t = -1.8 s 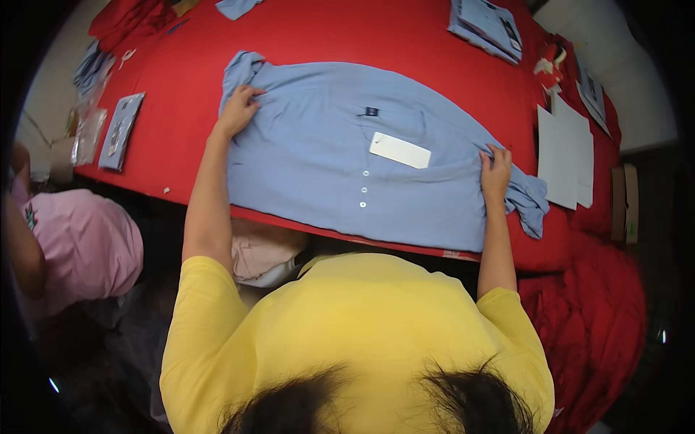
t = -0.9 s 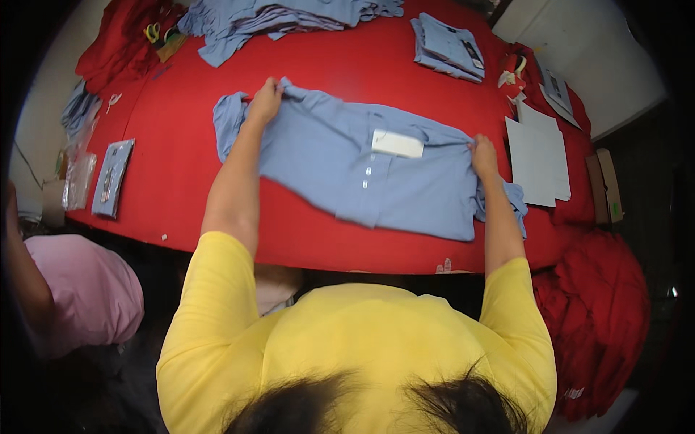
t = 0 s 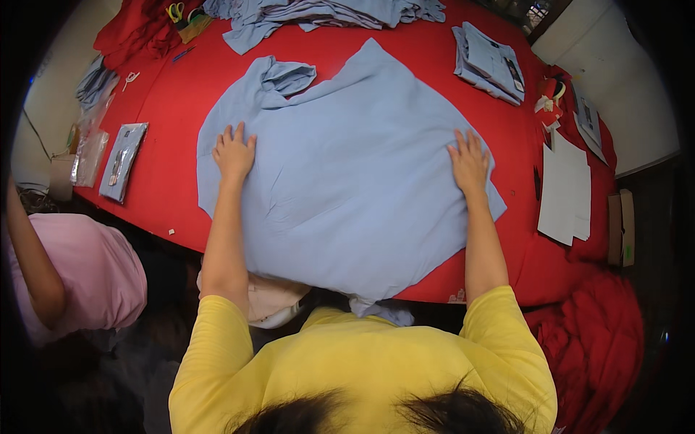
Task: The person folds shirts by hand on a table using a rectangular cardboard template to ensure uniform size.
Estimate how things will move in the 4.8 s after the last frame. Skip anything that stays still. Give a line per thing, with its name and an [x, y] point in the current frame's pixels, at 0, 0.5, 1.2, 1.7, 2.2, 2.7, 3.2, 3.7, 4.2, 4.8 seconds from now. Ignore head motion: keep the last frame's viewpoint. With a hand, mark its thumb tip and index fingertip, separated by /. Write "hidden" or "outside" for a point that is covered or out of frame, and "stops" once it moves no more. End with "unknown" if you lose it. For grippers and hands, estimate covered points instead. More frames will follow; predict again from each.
light blue buttoned shirt: [353, 179] [377, 200] [376, 179] [386, 198] [390, 191] [380, 176] [388, 188] [407, 212] stops
rectangular cardboard sheet: [560, 193] [560, 193] [560, 193] [560, 193] [560, 193] [560, 193] [560, 193] [566, 186] [326, 163] [299, 161]
left hand: [248, 137]/[240, 129] [293, 80]/[270, 70] [282, 103]/[272, 88] [267, 221]/[258, 196] [229, 229]/[219, 226] [302, 120]/[298, 103] [303, 106]/[288, 87] [327, 160]/[313, 134] [241, 200]/[236, 188] [284, 186]/[278, 167]
right hand: [451, 149]/[460, 132] [475, 159]/[482, 144] [457, 97]/[472, 89] [506, 250]/[519, 238] [513, 246]/[520, 235] [491, 119]/[500, 107] [502, 147]/[518, 135] [549, 197]/[550, 196] [374, 118]/[370, 112] [331, 117]/[327, 115]

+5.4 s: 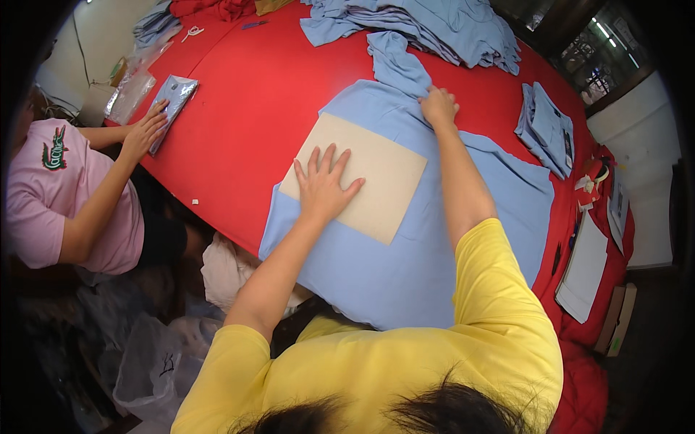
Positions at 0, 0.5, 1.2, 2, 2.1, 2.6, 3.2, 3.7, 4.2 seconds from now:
light blue buttoned shirt: [418, 222] [396, 245] [405, 238] [410, 239] [409, 239] [410, 239] [406, 235] stops
rectangular cardboard sheet: [358, 176] [305, 163] stops
left hand: [359, 181]/[347, 152] [339, 175]/[329, 146] [325, 175]/[339, 159] [322, 183]/[341, 168] [324, 182]/[343, 168] [327, 183]/[345, 167] [326, 192]/[336, 176] [332, 193]/[335, 153] [315, 135]/[325, 150]
right hand: [416, 98]/[427, 90] [347, 176]/[349, 154] [539, 265]/[543, 257] [451, 258]/[457, 251] [452, 254]/[457, 249] [480, 279]/[476, 281] [390, 317]/[391, 304] [355, 345]/[359, 336] [316, 322]/[337, 315]

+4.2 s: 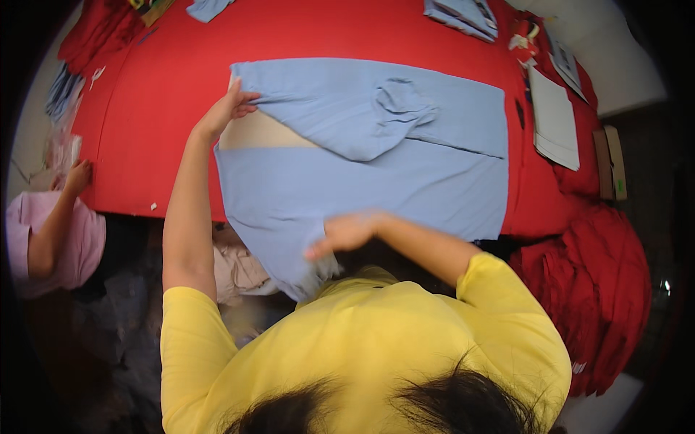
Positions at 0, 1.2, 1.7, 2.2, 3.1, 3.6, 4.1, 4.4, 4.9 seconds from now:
light blue buttoned shirt: [364, 152] [400, 100] [356, 92] [353, 82] [393, 107] [354, 96] [343, 89] [313, 87] [283, 90]
rectangular cardboard sheet: [261, 132] [261, 132] [261, 132] [261, 132] [261, 132] [261, 132] [261, 132] [261, 132] [281, 133]
left hand: [240, 79]/[258, 94] [248, 86]/[241, 82] [250, 82]/[243, 83] [250, 93]/[248, 81] [414, 122]/[415, 98] [384, 108]/[372, 81] [440, 108]/[412, 88] [320, 83]/[308, 67] [239, 104]/[228, 114]
right hand: [309, 256]/[329, 245] [510, 102]/[516, 102] [361, 24]/[345, 11] [420, 32]/[410, 18] [501, 134]/[511, 132] [408, 116]/[409, 106] [448, 98]/[432, 98] [459, 84]/[418, 84] [330, 117]/[335, 89]

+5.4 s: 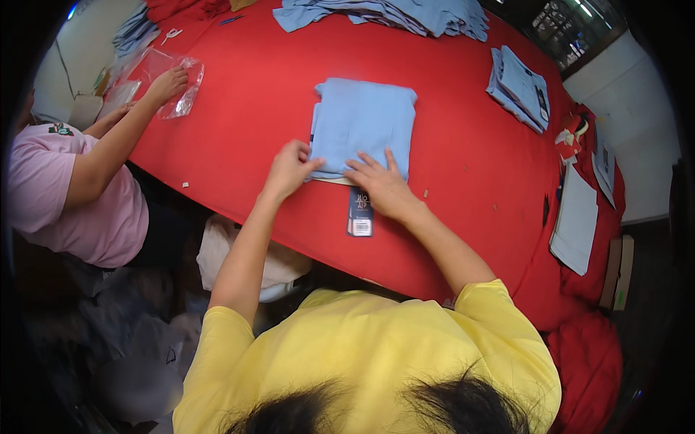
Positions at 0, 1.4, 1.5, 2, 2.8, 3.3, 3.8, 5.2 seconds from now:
light blue buttoned shirt: [364, 128] [367, 132] [371, 135] [272, 125] [188, 115] [161, 125] stops
rectangular cardboard sheet: [337, 181] hidden hidden [275, 66] [195, 80] [173, 92] stops
light blue buttoned shirt: outside outside outside outside outside outside [402, 130] [506, 85]
left hand: [318, 158]/[305, 154] [335, 181]/[319, 172] [338, 179]/[323, 170] [223, 66]/[227, 69] [185, 72]/[176, 66] [301, 119]/[300, 116] [358, 110]/[345, 104] outside
right hand: [370, 186]/[349, 171] [411, 169]/[428, 166] [412, 164]/[424, 161] [339, 73]/[336, 72] outside [456, 29]/[455, 27] [506, 236]/[504, 234] [570, 223]/[571, 212]

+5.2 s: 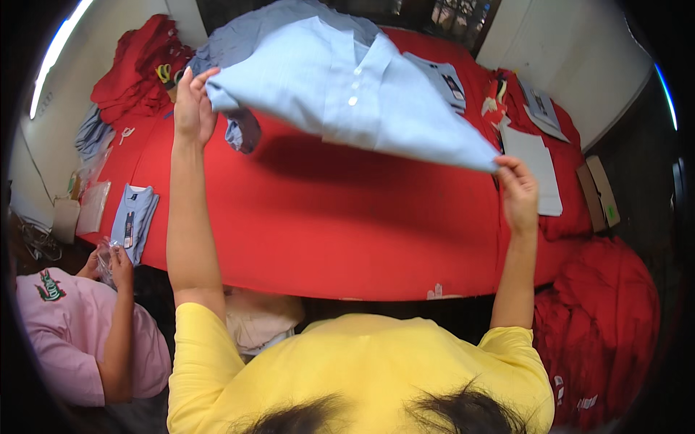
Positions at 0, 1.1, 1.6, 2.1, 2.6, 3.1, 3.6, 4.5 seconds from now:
light blue buttoned shirt: [342, 92] [352, 201] [350, 200] [372, 113] [306, 178] [333, 215] [355, 239] [365, 200]
left hand: [203, 75]/[217, 73] [269, 179]/[276, 165] [260, 165]/[258, 158] [225, 47]/[228, 46] [207, 177]/[202, 173] [265, 286]/[259, 276] [269, 142]/[259, 136] [247, 250]/[233, 246]
right hand: [502, 169]/[498, 160] [451, 189]/[468, 178] [461, 187]/[468, 176] [517, 147]/[517, 148] [410, 152]/[409, 143] [474, 226]/[481, 222] [422, 161]/[420, 153] [461, 276]/[473, 274]

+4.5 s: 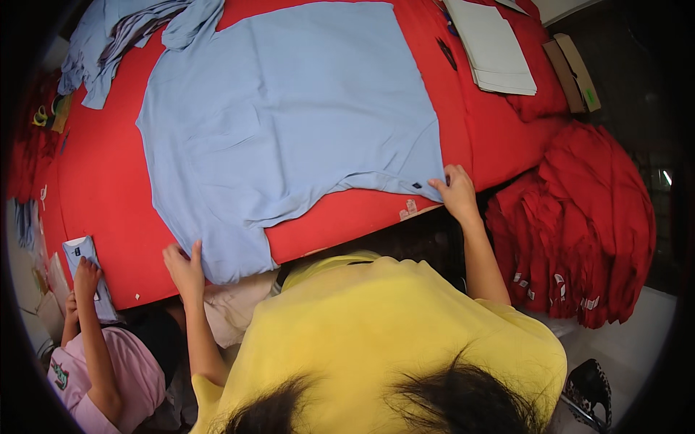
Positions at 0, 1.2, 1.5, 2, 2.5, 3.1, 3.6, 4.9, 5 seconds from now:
light blue buttoned shirt: [293, 119] [269, 142] [295, 138] [291, 146] [289, 140] [288, 162] [300, 157] stops
rectangular cardboard sheet: [491, 46] [352, 9] [180, 162] [198, 157] [196, 154] [198, 169] stops
left hand: [190, 240]/[175, 242] [152, 164]/[146, 177] [160, 207]/[158, 204] [172, 176]/[158, 167] [216, 150]/[184, 134] [178, 166]/[156, 151] [187, 169]/[189, 158] [181, 178]/[178, 168] [180, 177]/[177, 166]
right hand: [435, 179]/[447, 173] [405, 34]/[391, 24] [221, 91]/[217, 91] [224, 91]/[221, 91] [178, 53]/[175, 39] [183, 162]/[173, 158] [396, 44]/[396, 35] [395, 75]/[414, 59] [399, 77]/[424, 62]

